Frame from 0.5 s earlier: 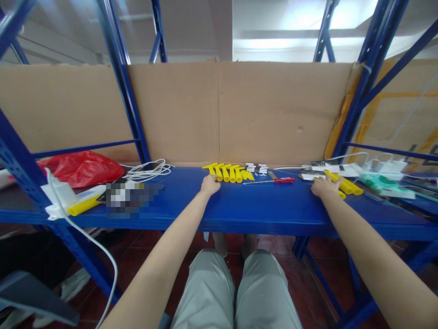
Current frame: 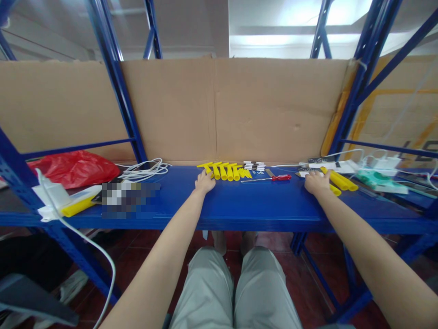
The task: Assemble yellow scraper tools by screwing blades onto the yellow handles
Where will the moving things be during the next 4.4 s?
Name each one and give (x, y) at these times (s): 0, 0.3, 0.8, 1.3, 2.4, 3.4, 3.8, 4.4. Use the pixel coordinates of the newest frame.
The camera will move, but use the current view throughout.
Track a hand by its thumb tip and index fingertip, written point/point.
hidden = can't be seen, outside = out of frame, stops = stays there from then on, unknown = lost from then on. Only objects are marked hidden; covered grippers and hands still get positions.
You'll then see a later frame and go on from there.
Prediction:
yellow scraper handle: (208, 170) (206, 170) (203, 171) (203, 172) (202, 169) (235, 182) (231, 189) (226, 195)
left hand: (213, 179)/(213, 173) (210, 177)/(209, 172) (202, 177)/(202, 173) (206, 177)/(202, 172) (200, 178)/(198, 172) (224, 184)/(229, 179) (228, 190)/(231, 182) (232, 190)/(232, 186)
right hand: (308, 179)/(304, 178) (307, 179)/(302, 178) (307, 178)/(302, 178) (307, 179)/(301, 179) (285, 180)/(279, 178) (289, 181)/(281, 175) stops

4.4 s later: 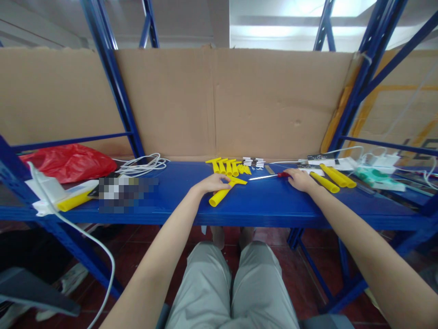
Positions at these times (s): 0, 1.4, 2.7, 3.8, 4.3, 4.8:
yellow scraper handle: (224, 191) (225, 192) (223, 191) (220, 184) stops
metal scraper blade: (270, 170) (268, 167) (247, 177) (245, 176) stops
left hand: (231, 186)/(231, 182) (232, 187)/(232, 185) (231, 188)/(234, 182) (231, 184)/(232, 177) (229, 184)/(233, 177) (234, 182)/(241, 174)
right hand: (289, 177)/(281, 171) (270, 168)/(273, 168) (247, 179)/(254, 179) (245, 184)/(252, 186) stops

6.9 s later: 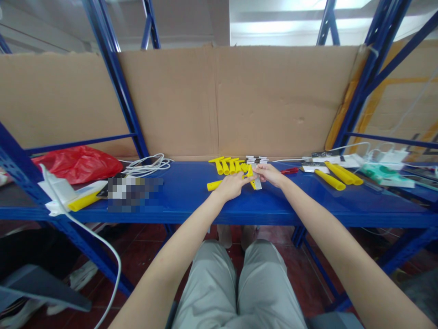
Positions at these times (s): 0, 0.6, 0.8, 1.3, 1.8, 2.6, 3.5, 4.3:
metal scraper blade: (257, 181) (248, 173) (248, 172) (246, 178) stops
left hand: (241, 182)/(256, 176) (236, 178)/(246, 171) (238, 178)/(246, 171) (237, 182)/(244, 177) stops
right hand: (249, 168)/(256, 173) (246, 178)/(250, 180) (246, 178)/(250, 180) (257, 170)/(261, 177) (253, 172)/(251, 172) (255, 173)/(254, 176) stops

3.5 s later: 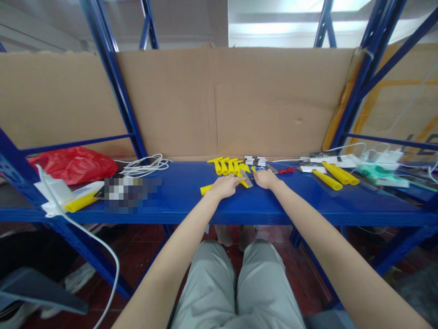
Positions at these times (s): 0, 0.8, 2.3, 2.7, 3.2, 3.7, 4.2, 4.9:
yellow blade clamp plate: (254, 169) (252, 170) (263, 173) (257, 178) (254, 179) (254, 180) (249, 181) (245, 183)
right hand: (254, 175)/(255, 177) (251, 175)/(252, 176) (260, 166)/(262, 162) (252, 175)/(249, 173) (251, 175)/(249, 172) (250, 176)/(249, 172) (246, 177)/(247, 173) (242, 178)/(241, 175)

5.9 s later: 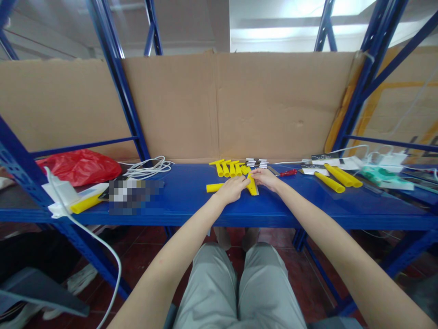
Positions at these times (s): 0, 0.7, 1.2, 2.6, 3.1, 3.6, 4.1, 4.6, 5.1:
small screw: hidden hidden hidden (257, 172) (257, 173) (246, 177) (246, 177) (247, 177) hidden
right hand: (249, 176)/(249, 173) (267, 171)/(261, 169) (265, 173)/(259, 172) (257, 172)/(256, 174) (258, 173)/(256, 176) (246, 176)/(245, 178) (254, 176)/(244, 178) (252, 174)/(244, 177) (247, 178)/(243, 174)

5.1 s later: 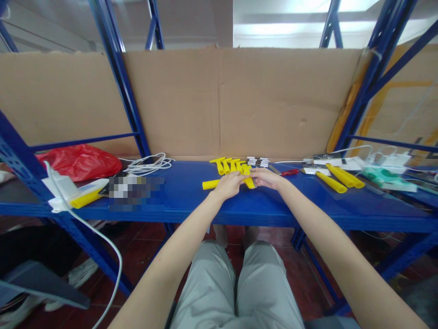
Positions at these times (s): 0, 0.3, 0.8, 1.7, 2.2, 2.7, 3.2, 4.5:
yellow scraper handle: (225, 184) (225, 185) (221, 181) (229, 187) (231, 194) stops
yellow blade clamp plate: (249, 182) (248, 181) (243, 171) (237, 167) (242, 175) (242, 174) (242, 173) (237, 172)
small screw: hidden hidden hidden hidden hidden (259, 170) (256, 176) (244, 171)
left hand: (242, 181)/(248, 176) (241, 185)/(245, 175) (237, 177)/(242, 168) (240, 174)/(241, 171) (242, 181)/(244, 178) (245, 179)/(244, 177) stops
right hand: (248, 176)/(244, 173) (247, 179)/(246, 176) (260, 167)/(257, 165) (265, 172)/(260, 171) (263, 171)/(260, 173) (259, 170)/(259, 172) (255, 175)/(256, 176) (243, 172)/(245, 171)

